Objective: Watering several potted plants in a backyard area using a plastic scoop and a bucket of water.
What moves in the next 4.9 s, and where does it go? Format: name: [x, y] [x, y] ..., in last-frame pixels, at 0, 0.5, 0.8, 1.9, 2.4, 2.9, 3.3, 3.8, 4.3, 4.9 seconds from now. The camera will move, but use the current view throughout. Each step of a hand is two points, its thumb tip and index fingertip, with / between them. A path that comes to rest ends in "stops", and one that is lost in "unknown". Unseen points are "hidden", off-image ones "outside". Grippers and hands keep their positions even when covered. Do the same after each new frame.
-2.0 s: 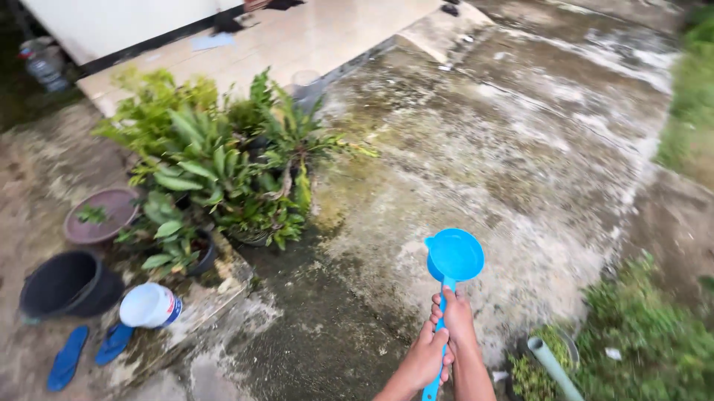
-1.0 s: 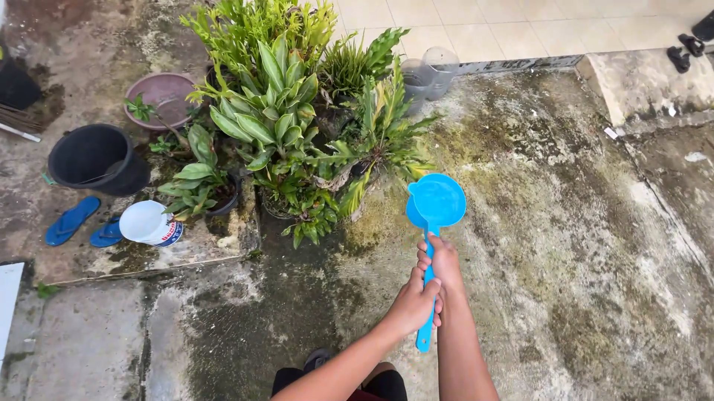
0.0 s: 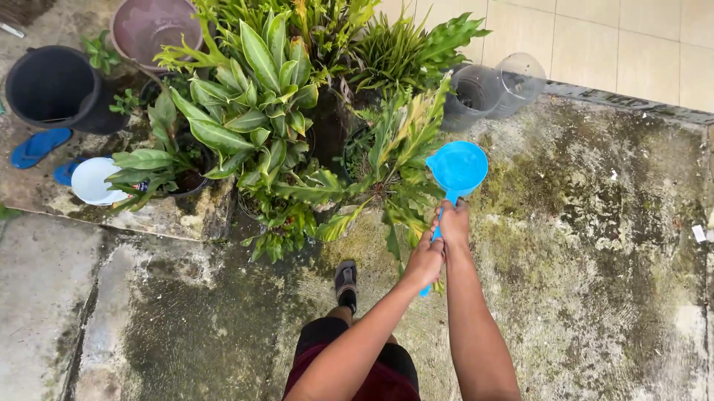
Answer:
blue plastic water scoop: [456, 178] [452, 149] [450, 137] [381, 111] [393, 122] [396, 122] [407, 111] [417, 112] [422, 107] [435, 113]
left hand: [438, 235]/[440, 236] [441, 198]/[444, 202] [446, 184]/[448, 189] [388, 165]/[387, 175] [388, 172]/[392, 181] [366, 160]/[365, 162] [387, 152]/[379, 145] [398, 177]/[403, 171] [395, 180]/[398, 171] [389, 182]/[393, 172]
right hand: [447, 196]/[445, 198] [447, 170]/[446, 172] [446, 156]/[444, 160] [386, 131]/[387, 135] [396, 142]/[402, 143] [398, 137]/[394, 141] [410, 130]/[412, 131] [420, 130]/[425, 129] [424, 124]/[429, 124] [438, 132]/[443, 131]

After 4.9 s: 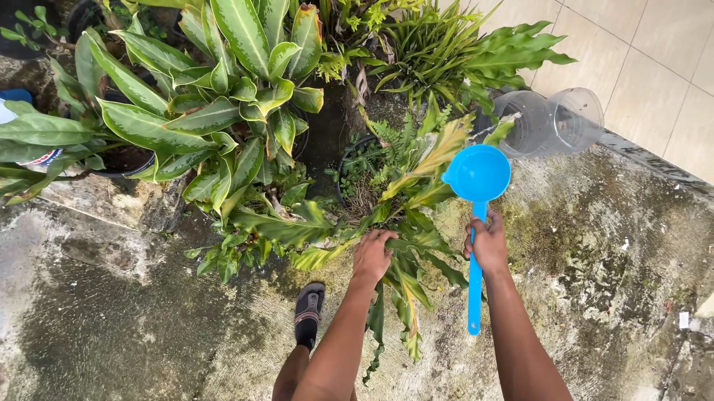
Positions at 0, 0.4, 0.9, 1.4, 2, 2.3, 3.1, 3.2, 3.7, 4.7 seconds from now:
blue plastic water scoop: [479, 187] [462, 199] [462, 191] [518, 181] [588, 181] [582, 187] [590, 210] [587, 215] [574, 225] [545, 176]
left hand: [389, 251]/[396, 237] [404, 245]/[408, 228] [428, 205]/[424, 211] [437, 231]/[425, 219] [430, 236]/[419, 230] [433, 239]/[423, 233] [418, 247]/[411, 253] [411, 256]/[405, 255] [397, 257]/[396, 244] [461, 286]/[458, 265]
right hand: [477, 220]/[481, 214] [463, 235]/[468, 226] [463, 228]/[473, 217] [511, 231]/[522, 212] [575, 242]/[590, 218] [568, 247]/[581, 222] [576, 264]/[592, 243] [573, 269]/[588, 247] [563, 282]/[578, 258] [530, 257]/[554, 228]

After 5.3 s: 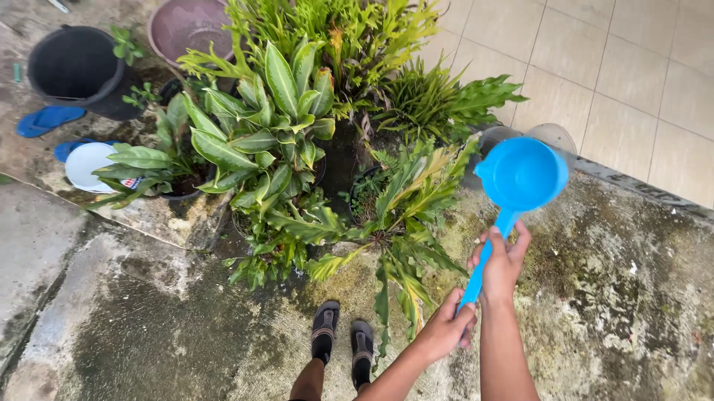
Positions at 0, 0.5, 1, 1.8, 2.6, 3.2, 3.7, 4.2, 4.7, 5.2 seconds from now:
blue plastic water scoop: [518, 189] [357, 226] outside outside outside outside outside outside outside outside
left hand: [471, 304]/[473, 308] [356, 368]/[365, 369] outside outside outside outside outside outside outside outside
right hand: [495, 233]/[512, 218] [353, 283]/[339, 266] outside outside outside outside outside outside outside outside

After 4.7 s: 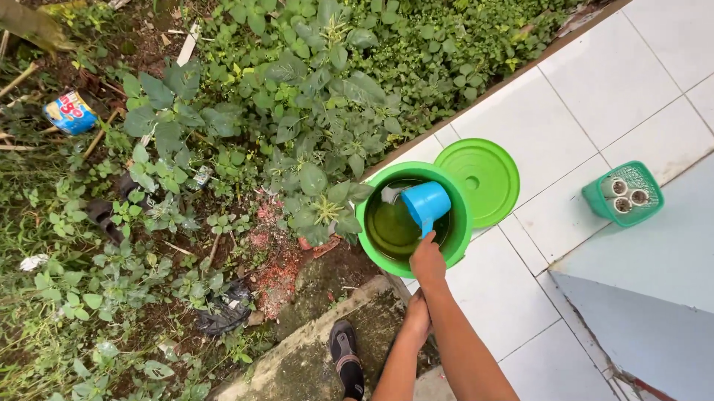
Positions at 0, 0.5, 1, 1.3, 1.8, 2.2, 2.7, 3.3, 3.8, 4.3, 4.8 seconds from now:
blue plastic water scoop: [426, 212] [411, 223] [420, 231] [438, 245] [460, 268] [406, 299] outside outside outside hidden hidden
left hand: [430, 287]/[441, 291] [429, 288]/[429, 293] [441, 326]/[436, 324] [447, 366]/[444, 363] outside/[466, 391] outside outside outside outside unknown
right hand: [421, 249]/[434, 235] [417, 250]/[415, 250] [428, 261]/[416, 261] [439, 268]/[430, 271] [458, 292]/[450, 299] [416, 335]/[408, 342] outside outside outside outside outside

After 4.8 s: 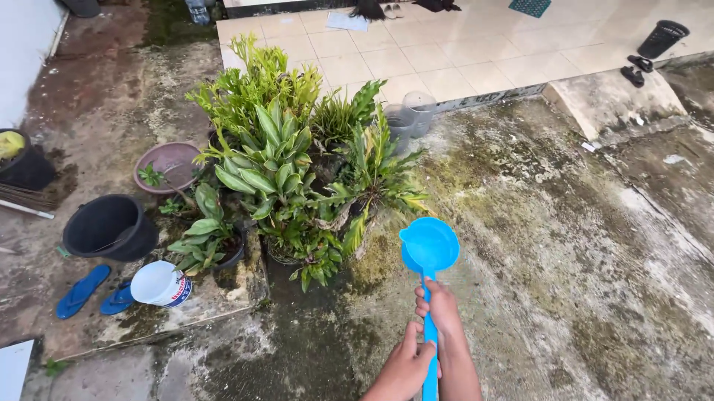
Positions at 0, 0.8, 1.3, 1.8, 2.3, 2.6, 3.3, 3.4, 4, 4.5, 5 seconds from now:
blue plastic water scoop: [430, 260] [444, 121] [423, 63] [392, 53] [367, 77] [361, 83] [356, 76] [355, 76] [353, 74] [358, 73] [357, 80]
left hand: [431, 346]/[428, 340] [483, 158]/[473, 157] [459, 90]/[448, 91] [419, 69]/[415, 72] [388, 88]/[386, 91] [377, 90]/[376, 96] [370, 82]/[370, 87] [370, 80]/[370, 85] [368, 80]/[368, 84] [373, 77]/[374, 80] [374, 88]/[375, 94]
right hand: [429, 280]/[423, 288] [450, 139]/[447, 145] [432, 80]/[428, 84] [400, 68]/[399, 70] [374, 90]/[374, 92] [367, 94]/[367, 97] [362, 88]/[363, 92] [361, 88]/[362, 91] [359, 86]/[360, 89] [365, 85]/[366, 89] [362, 91]/[364, 93]

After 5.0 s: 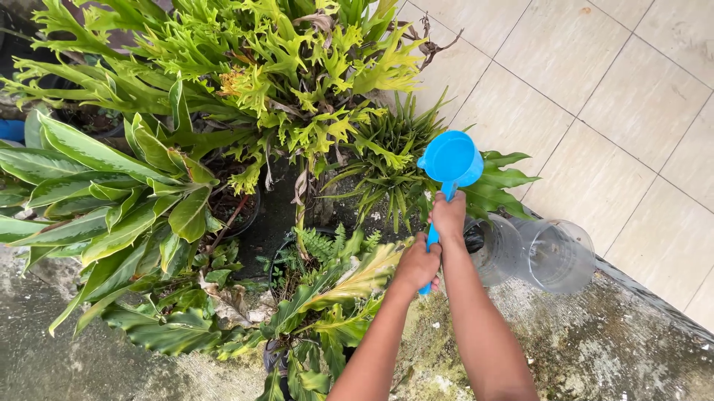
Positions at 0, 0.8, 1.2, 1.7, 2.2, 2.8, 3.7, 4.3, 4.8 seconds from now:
blue plastic water scoop: [451, 170] [517, 145] [553, 137] [582, 133] [606, 137] [616, 133] [688, 128] [631, 103] [648, 147]
left hand: [436, 246]/[433, 245] [482, 261]/[481, 258] [505, 268]/[504, 266] [518, 274]/[517, 268] [528, 283]/[527, 269] [527, 290]/[529, 279] [571, 320]/[572, 305] [541, 286]/[544, 276] [547, 321]/[551, 309]
right hand: [443, 193]/[444, 195] [499, 183]/[504, 178] [529, 180]/[534, 175] [551, 182]/[555, 176] [570, 186]/[575, 178] [575, 191]/[584, 181] [628, 197]/[639, 185] [589, 170]/[598, 157] [598, 215]/[613, 201]

